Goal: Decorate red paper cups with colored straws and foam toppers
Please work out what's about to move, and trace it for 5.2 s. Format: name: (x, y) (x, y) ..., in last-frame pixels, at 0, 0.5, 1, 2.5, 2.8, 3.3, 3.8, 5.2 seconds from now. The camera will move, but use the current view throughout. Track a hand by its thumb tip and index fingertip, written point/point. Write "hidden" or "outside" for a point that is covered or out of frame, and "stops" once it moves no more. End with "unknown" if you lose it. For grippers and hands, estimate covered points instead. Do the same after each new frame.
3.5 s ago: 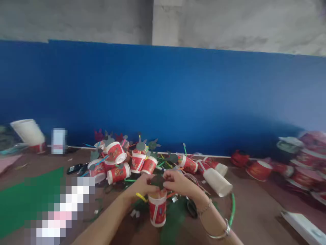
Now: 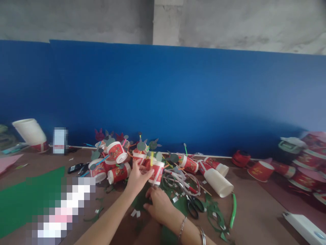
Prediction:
red paper cup with yellow and orange straws and foam topper: (156, 172) (162, 167) stops
small white glue tube: hidden hidden hidden (165, 163) (165, 164) (166, 161) (160, 173) (168, 172)
left hand: (152, 169)/(143, 160) (157, 170)/(157, 173) (157, 174)/(160, 174) (153, 174)/(159, 171) (155, 177)/(161, 173) (159, 173)/(158, 175) (150, 167)/(150, 170) (152, 171)/(152, 172)
right hand: (146, 208)/(146, 197) (158, 175)/(157, 178) (183, 170)/(183, 175) (171, 164)/(166, 160) (161, 170)/(161, 160) (163, 169)/(165, 158) (160, 173)/(157, 169) (165, 172)/(162, 169)

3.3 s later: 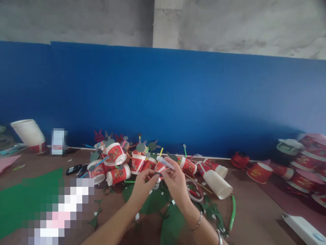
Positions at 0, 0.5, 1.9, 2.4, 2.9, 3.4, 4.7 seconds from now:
red paper cup with yellow and orange straws and foam topper: (161, 168) (161, 168) (161, 168) (161, 168) (161, 168) (161, 170) (142, 198)
small white glue tube: (165, 163) (160, 175) (167, 173) (177, 175) (183, 175) (187, 177) (187, 177)
left hand: (158, 175)/(158, 177) (150, 169)/(149, 172) (151, 172)/(152, 174) (154, 174)/(153, 177) (156, 175)/(156, 179) (153, 172)/(153, 175) (155, 170)/(152, 175)
right hand: (162, 170)/(164, 159) (160, 175)/(156, 170) (164, 173)/(162, 171) unknown

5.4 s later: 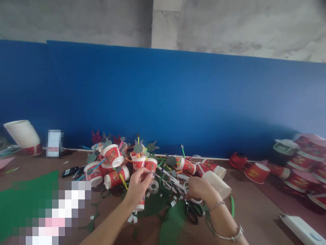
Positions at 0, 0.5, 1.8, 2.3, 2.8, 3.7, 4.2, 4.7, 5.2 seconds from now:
white marker with black cap: (171, 178) (169, 167) (162, 171) (159, 172) (160, 175) (158, 178) (175, 181) hidden hidden
left hand: (154, 174)/(151, 178) (153, 175)/(153, 177) (158, 187)/(161, 188) (155, 182)/(155, 185) (155, 179)/(156, 179) (153, 184)/(158, 183) (153, 170)/(146, 166) (155, 173)/(149, 168) (156, 174)/(150, 170)
right hand: (191, 194)/(189, 191) (171, 167)/(169, 173) (162, 177)/(160, 182) (160, 180)/(156, 186) (161, 182)/(153, 181) (157, 184)/(159, 195) (185, 179)/(182, 179) (158, 174)/(159, 177) (158, 175)/(160, 181)

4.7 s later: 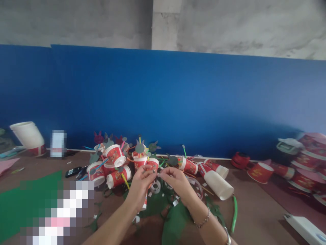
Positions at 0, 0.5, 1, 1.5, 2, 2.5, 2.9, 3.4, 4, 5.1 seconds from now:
left hand: (157, 172)/(150, 168) (158, 174)/(152, 169) (155, 171)/(151, 169) (157, 172)/(152, 171) (158, 173)/(154, 170) (157, 173)/(157, 180) (154, 173)/(153, 176) (154, 174)/(154, 178) (155, 175)/(156, 179) (152, 171)/(151, 173)
right hand: (160, 173)/(161, 177) (160, 175)/(162, 180) (156, 178)/(158, 184) (157, 178)/(158, 183) (156, 179)/(158, 180) (159, 177)/(160, 181) (158, 176)/(157, 183) (158, 176)/(158, 185) (159, 177)/(159, 184) (174, 186)/(171, 186)

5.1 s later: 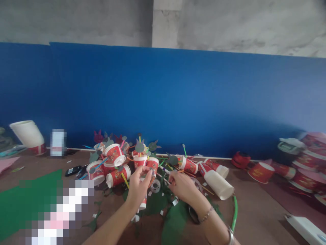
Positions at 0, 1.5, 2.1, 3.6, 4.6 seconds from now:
red paper cup with yellow and orange straws and foam topper: (143, 197) (149, 182) (156, 190) (138, 192) (138, 191)
left hand: (152, 170)/(151, 172) (153, 181)/(158, 179) (164, 198)/(170, 197) (139, 167)/(143, 164) (144, 168)/(148, 168)
right hand: (174, 185)/(171, 185) (168, 171)/(168, 174) (165, 177)/(166, 177) (151, 210)/(146, 204) (159, 201)/(151, 197)

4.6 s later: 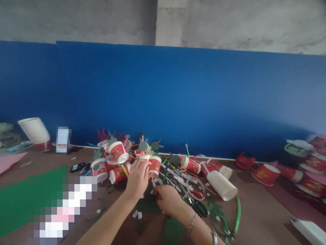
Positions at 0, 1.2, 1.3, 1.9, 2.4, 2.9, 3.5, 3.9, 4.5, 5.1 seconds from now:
red paper cup with yellow and orange straws and foam topper: (142, 189) (141, 191) (141, 192) (141, 192) (139, 186) (137, 191) (136, 196) (139, 189) (140, 170) (140, 170)
small roll of tape: (157, 183) (157, 183) (157, 183) (157, 183) (157, 183) (157, 184) (162, 177) (168, 181) (159, 201) (160, 201)
left hand: (147, 167)/(151, 167) (148, 167)/(151, 166) (148, 167)/(150, 166) (146, 168)/(141, 177) (144, 159)/(136, 168) (142, 174)/(142, 170) (140, 181)/(141, 177) (142, 175)/(144, 172) (138, 161)/(139, 156) (138, 161)/(139, 156)
right hand: (161, 200)/(154, 195) (154, 208)/(149, 202) (154, 209)/(149, 202) (179, 189)/(174, 192) (171, 191)/(163, 186) (163, 192)/(157, 183) (161, 180)/(163, 180) (172, 186)/(171, 185) (168, 205)/(160, 202) (181, 181)/(175, 179)

